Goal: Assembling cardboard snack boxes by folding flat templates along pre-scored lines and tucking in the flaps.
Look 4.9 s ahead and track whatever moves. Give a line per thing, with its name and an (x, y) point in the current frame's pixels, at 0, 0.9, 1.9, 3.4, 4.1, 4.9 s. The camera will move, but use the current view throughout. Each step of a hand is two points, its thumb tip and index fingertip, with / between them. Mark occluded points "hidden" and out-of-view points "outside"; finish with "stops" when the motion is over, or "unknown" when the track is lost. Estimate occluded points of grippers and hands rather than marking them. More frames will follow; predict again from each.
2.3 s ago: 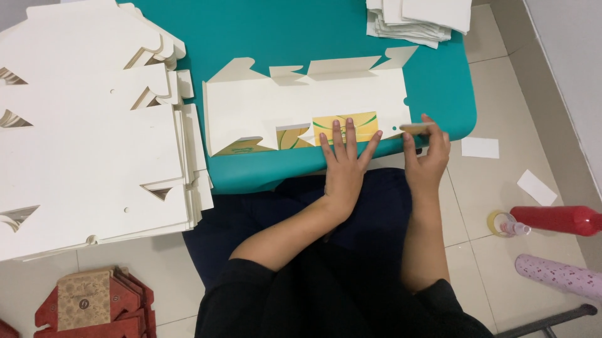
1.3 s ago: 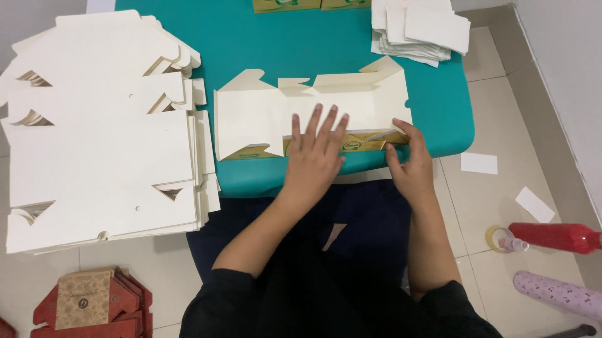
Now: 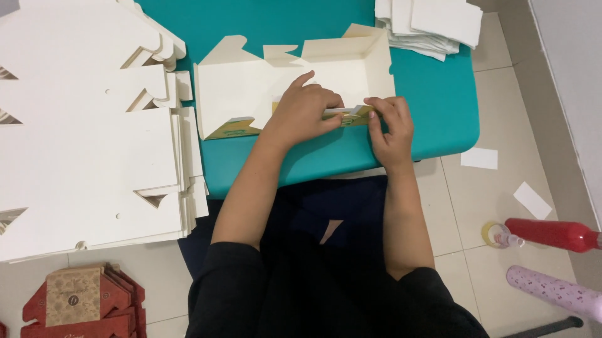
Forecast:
yellow and white cardboard snack box: (295, 86) (286, 87) (291, 84) (304, 73) (303, 80) (321, 66)
left hand: (344, 117)/(336, 112) (334, 112)/(334, 97) (303, 114)/(298, 114) (339, 116)/(339, 106) (291, 131)/(300, 134) (284, 129)/(289, 120)
right hand: (373, 111)/(364, 101) (353, 113)/(353, 100) (355, 112)/(355, 101) (355, 114)/(358, 110) (392, 103)/(380, 90) (334, 117)/(328, 114)

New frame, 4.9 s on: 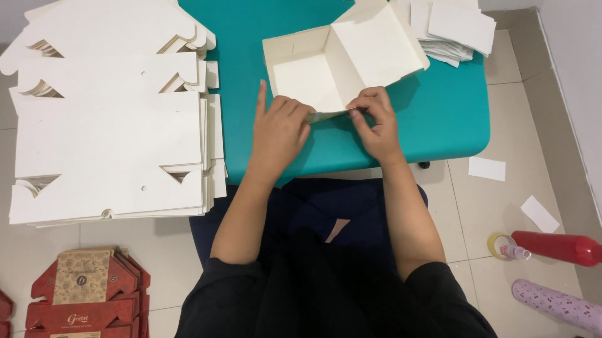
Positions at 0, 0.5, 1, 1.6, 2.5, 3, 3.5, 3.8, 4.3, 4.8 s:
yellow and white cardboard snack box: (343, 62) (350, 60) (359, 65) (358, 64) (357, 64) (358, 63) (358, 63) (335, 64) (315, 83) (314, 78)
left hand: (304, 120)/(310, 111) (306, 112)/(310, 103) (319, 112)/(324, 106) (327, 107)/(326, 103) (310, 98)/(304, 99) (320, 101)/(317, 104) (326, 104)/(323, 106) (289, 94)/(281, 89) (278, 103)/(265, 78) (280, 104)/(273, 76)
right hand: (352, 110)/(346, 107) (362, 101)/(357, 98) (356, 105)/(350, 100) (354, 100)/(346, 94) (344, 106)/(334, 98) (343, 107)/(335, 100) (335, 111)/(324, 96) (327, 132)/(346, 103) (374, 104)/(357, 110) (432, 46)/(441, 26)

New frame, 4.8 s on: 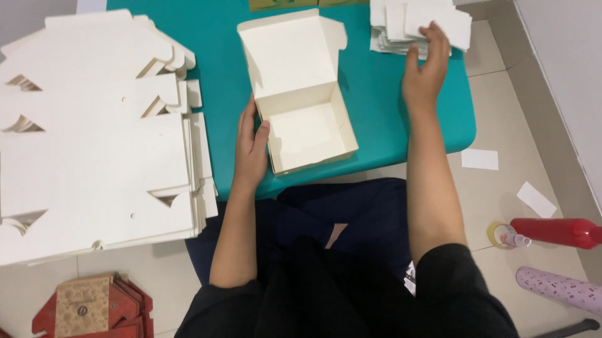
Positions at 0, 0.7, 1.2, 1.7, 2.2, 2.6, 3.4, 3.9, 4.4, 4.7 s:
yellow and white cardboard snack box: (297, 94) (300, 90) (298, 90) (295, 95) (295, 96) (312, 83) (325, 49) (323, 61) (321, 60) (316, 60)
white paper napkin: (438, 24) (437, 20) (434, 36) (281, 120) (291, 136) (308, 125) (322, 77) (316, 77) (311, 73) (309, 77)
left hand: (265, 123)/(256, 96) (270, 122)/(259, 99) (270, 121)/(258, 98) (266, 124)/(256, 99) (262, 126)/(254, 99) (265, 92)/(268, 72) (262, 32)/(283, 18) (288, 50)/(279, 22) (285, 46)/(280, 17) (283, 47)/(276, 19)
right hand: (413, 50)/(419, 31) (417, 38)/(414, 28) (471, 39)/(458, 34) (289, 133)/(289, 123) (328, 92)/(309, 102) (373, 27)/(345, 25) (386, 20)/(360, 6) (367, 21)/(361, 25) (368, 31)/(360, 28) (353, 51)/(347, 20)

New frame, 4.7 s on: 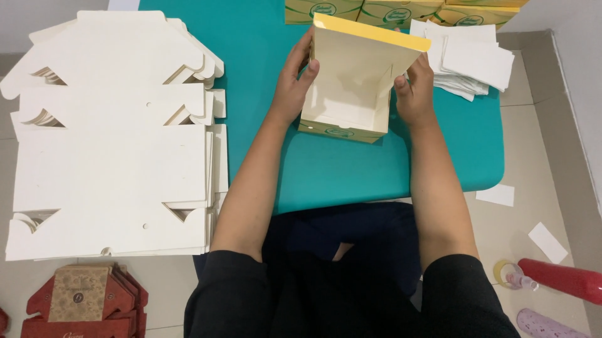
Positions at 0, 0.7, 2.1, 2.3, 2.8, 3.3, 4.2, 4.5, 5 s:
yellow and white cardboard snack box: (352, 81) (354, 81) (357, 83) (349, 83) (352, 76) (361, 94) (356, 87) stops
left hand: (318, 63)/(313, 30) (321, 66)/(314, 33) (315, 73)/(319, 35) (306, 77)/(318, 32) (304, 81)/(322, 46) (333, 90)/(333, 59) (323, 123)/(315, 45) (322, 120)/(301, 40) (319, 119)/(302, 47)
right hand: (396, 79)/(391, 40) (410, 74)/(394, 52) (399, 69)/(418, 27) (393, 71)/(404, 33) (392, 83)/(387, 48) (396, 111)/(395, 65) (388, 113)/(390, 94) (404, 107)/(401, 84) (396, 109)/(406, 74)

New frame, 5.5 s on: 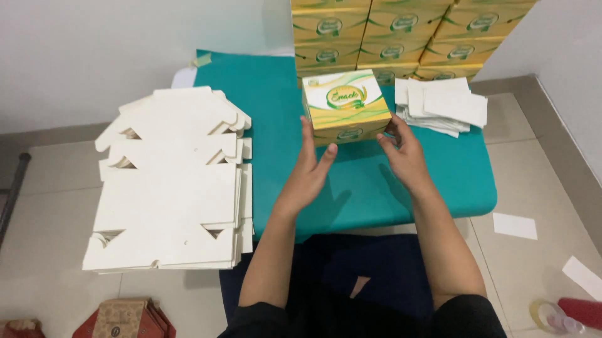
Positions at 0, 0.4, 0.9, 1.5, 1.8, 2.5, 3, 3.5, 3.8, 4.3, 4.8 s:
yellow and white cardboard snack box: (345, 105) outside outside hidden hidden hidden hidden hidden hidden hidden hidden
flat cardboard snack box template: (169, 177) (169, 177) (169, 177) (169, 177) (171, 188) (176, 180) (266, 165) (341, 151) (346, 150) stops
left hand: (336, 139)/(304, 116) (326, 24)/(283, 1) outside (169, 237)/(161, 203) (157, 271)/(145, 216) (162, 267)/(145, 215) (231, 234)/(233, 230) (311, 222)/(309, 216) (313, 198)/(315, 161) (345, 223)/(349, 194) (349, 225)/(351, 195)
right hand: (378, 139)/(385, 113) (385, 30)/outside (373, 34)/(384, 2) (231, 247)/(216, 224) (214, 261)/(201, 229) (210, 236)/(195, 229) (337, 215)/(330, 213) (390, 231)/(411, 214) (341, 219)/(348, 190) (365, 222)/(361, 190) (355, 220)/(351, 193)

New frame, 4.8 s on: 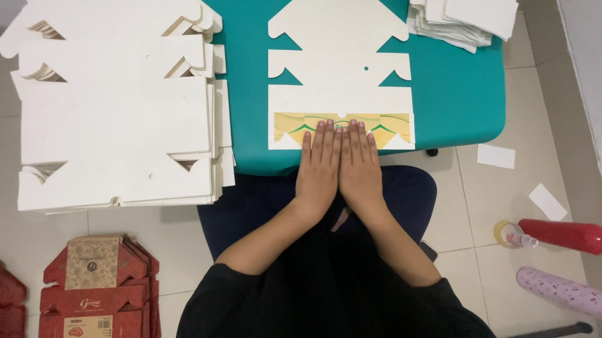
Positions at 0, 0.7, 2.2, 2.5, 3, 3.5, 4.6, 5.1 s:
flat cardboard snack box template: (340, 75) (344, 74) (336, 82) (336, 83) (336, 82) (338, 80) (352, 82) (346, 88)
left hand: (337, 163)/(340, 130) (317, 165)/(306, 124) (350, 169)/(341, 129) (350, 168)/(340, 130) (341, 163)/(328, 129) (298, 130)/(259, 100) (290, 105)/(276, 93) (335, 189)/(336, 146)
right hand: (344, 159)/(342, 127) (351, 153)/(341, 127) (352, 86)/(344, 79) (378, 138)/(369, 130) (363, 136)/(354, 133) (394, 132)/(388, 129) (367, 157)/(371, 135) (344, 151)/(344, 140)

